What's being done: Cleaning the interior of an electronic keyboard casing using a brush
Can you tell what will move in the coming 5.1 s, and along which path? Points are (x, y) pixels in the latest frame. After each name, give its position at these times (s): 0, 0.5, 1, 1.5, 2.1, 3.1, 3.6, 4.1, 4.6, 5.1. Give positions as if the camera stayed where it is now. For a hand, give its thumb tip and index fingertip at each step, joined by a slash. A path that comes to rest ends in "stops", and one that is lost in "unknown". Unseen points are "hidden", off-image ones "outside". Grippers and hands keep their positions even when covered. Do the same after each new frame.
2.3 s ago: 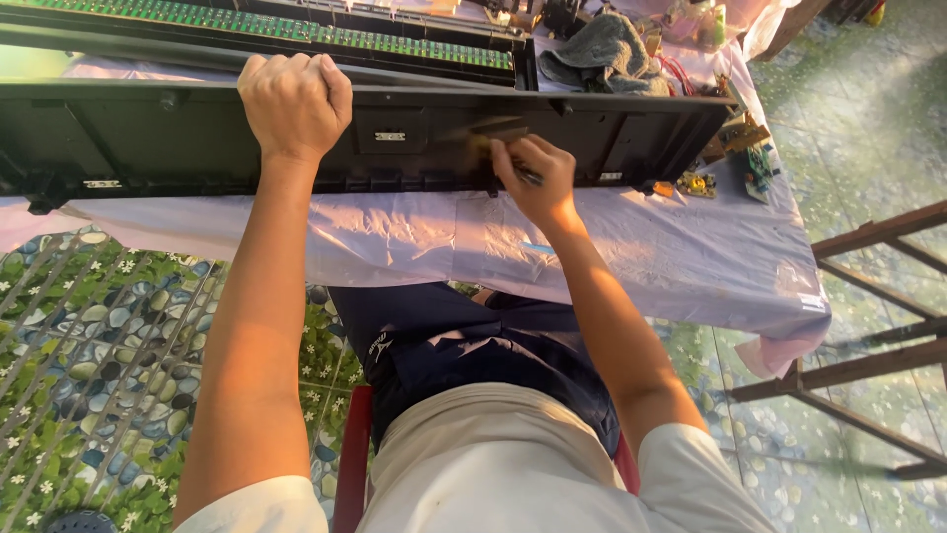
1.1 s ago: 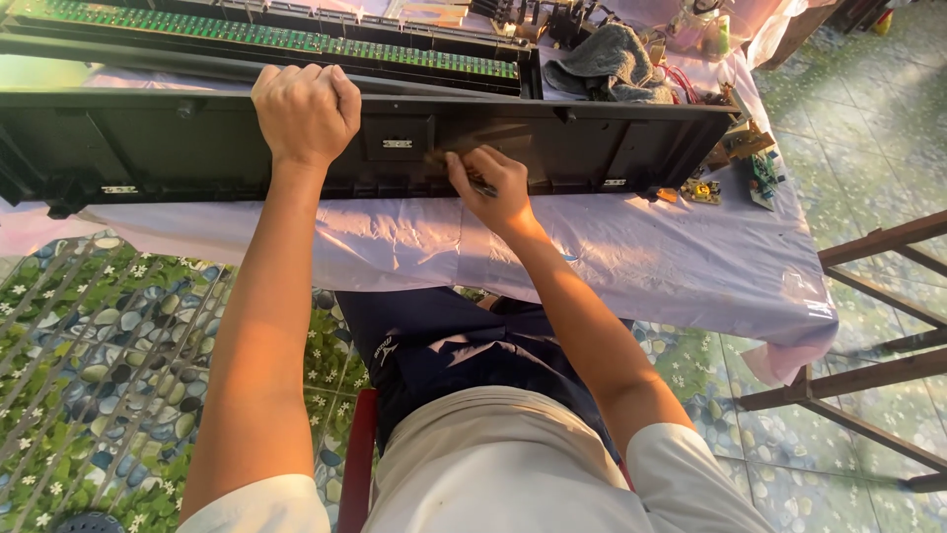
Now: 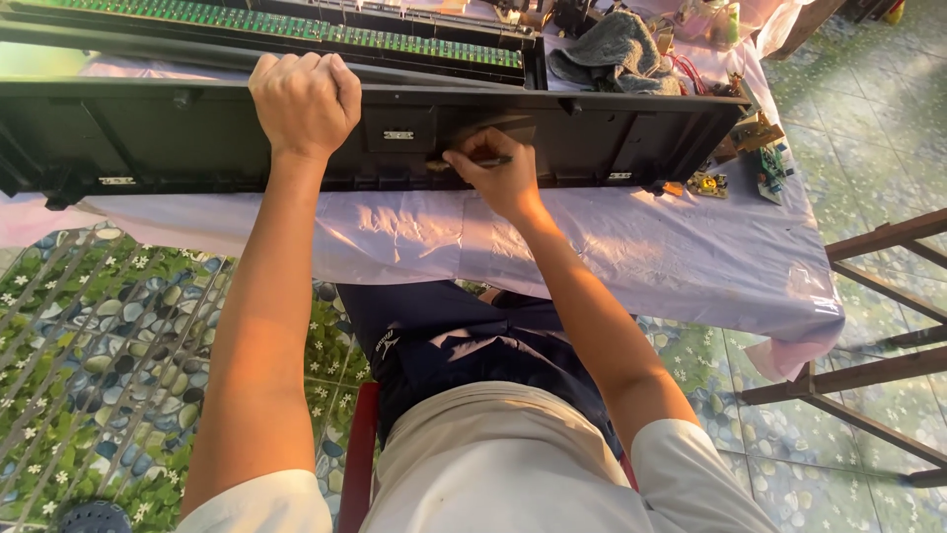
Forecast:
small black-handled paintbrush: (469, 163) (463, 163) (469, 162) (476, 159) (479, 164) (500, 165) (507, 162) (503, 161) stops
right hand: (448, 155)/(468, 160) (455, 156)/(468, 166) (458, 152)/(467, 173) (463, 152)/(486, 175) (473, 148)/(492, 176) (492, 155)/(499, 176) (499, 153)/(509, 175) (489, 153)/(480, 177) (491, 153)/(487, 176) (488, 151)/(490, 164)

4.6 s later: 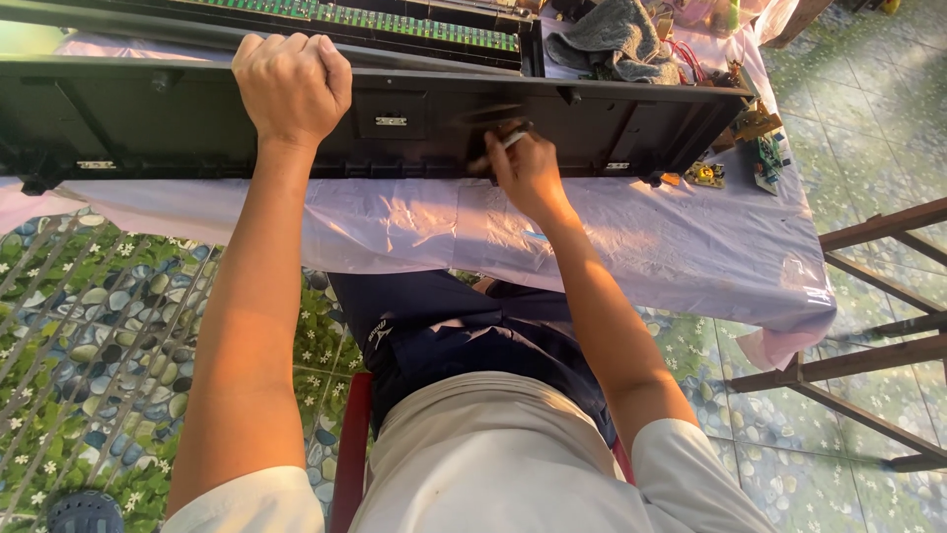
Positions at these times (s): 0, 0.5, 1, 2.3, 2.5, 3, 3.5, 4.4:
small black-handled paintbrush: (500, 148) (498, 145) (499, 145) (542, 142) (535, 145) (543, 145) (530, 146) (551, 140)
right hand: (489, 139)/(485, 163) (486, 137)/(488, 150) (486, 138)/(485, 157) (548, 128)/(548, 150) (527, 136)/(529, 171) (541, 134)/(539, 142) (524, 138)/(527, 153) (551, 128)/(546, 134)

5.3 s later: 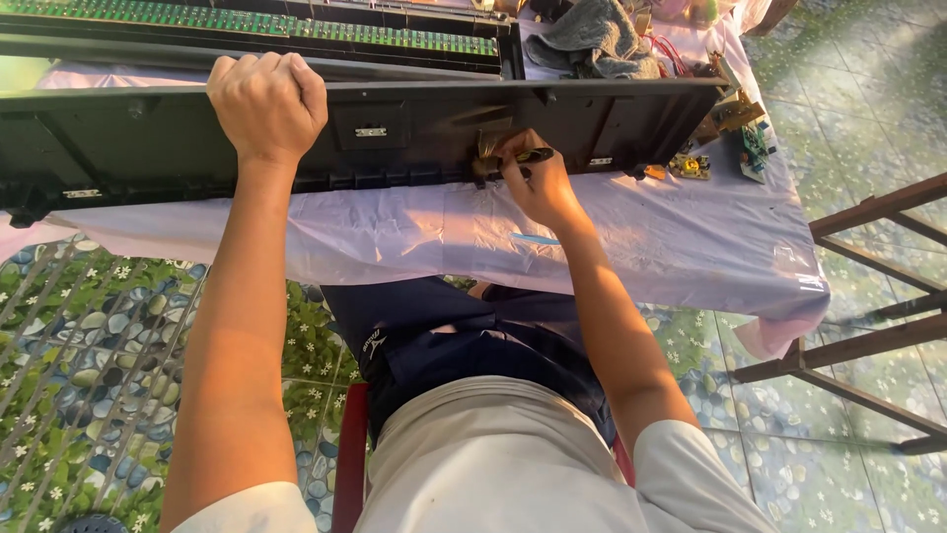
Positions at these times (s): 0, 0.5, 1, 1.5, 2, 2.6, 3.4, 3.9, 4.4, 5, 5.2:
small black-handled paintbrush: (513, 160) (523, 151) (517, 158) (512, 166) (523, 172) (569, 144) (570, 157) (580, 145) (584, 152) (595, 168) (590, 158)
left hand: (291, 59)/(287, 100) (291, 57)/(288, 94) (290, 58)/(286, 99) (289, 59)/(285, 99) (304, 43)/(285, 87) (501, 72)/(455, 99) (487, 67)/(461, 96) stops
right hand: (510, 156)/(507, 162) (519, 149)/(519, 149) (509, 159)/(509, 162) (508, 159)/(502, 168) (517, 163)/(519, 177) (571, 134)/(564, 146) (573, 138)/(569, 168) (584, 129)/(576, 148) (587, 136)/(584, 163) (590, 146)/(584, 174) (589, 136)/(596, 163)

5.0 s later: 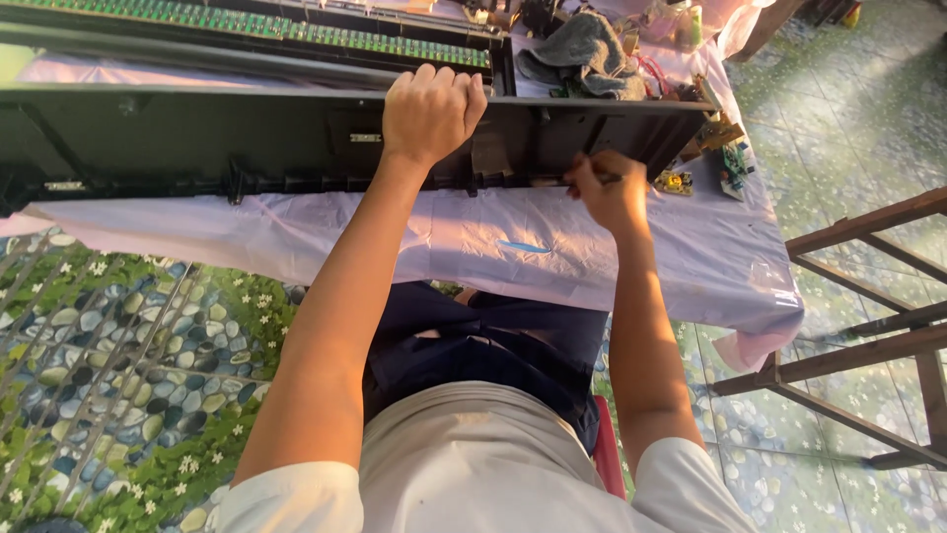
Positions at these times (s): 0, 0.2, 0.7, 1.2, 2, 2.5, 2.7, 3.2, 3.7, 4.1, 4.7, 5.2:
small black-handled paintbrush: (582, 178) (577, 168) (599, 157) (606, 155) (617, 161) (607, 169) (634, 166) (666, 166) (645, 179) (623, 193) (633, 190) (609, 181)
right hand: (577, 156)/(571, 183) (576, 146)/(583, 173) (601, 154)/(597, 152) (605, 152)/(610, 158) (615, 152)/(621, 162) (606, 160)/(608, 176) (638, 158)/(637, 168) (662, 152)/(665, 159) (641, 163)/(641, 178) (628, 180)/(629, 194) (631, 170)/(631, 189) (609, 167)/(611, 184)

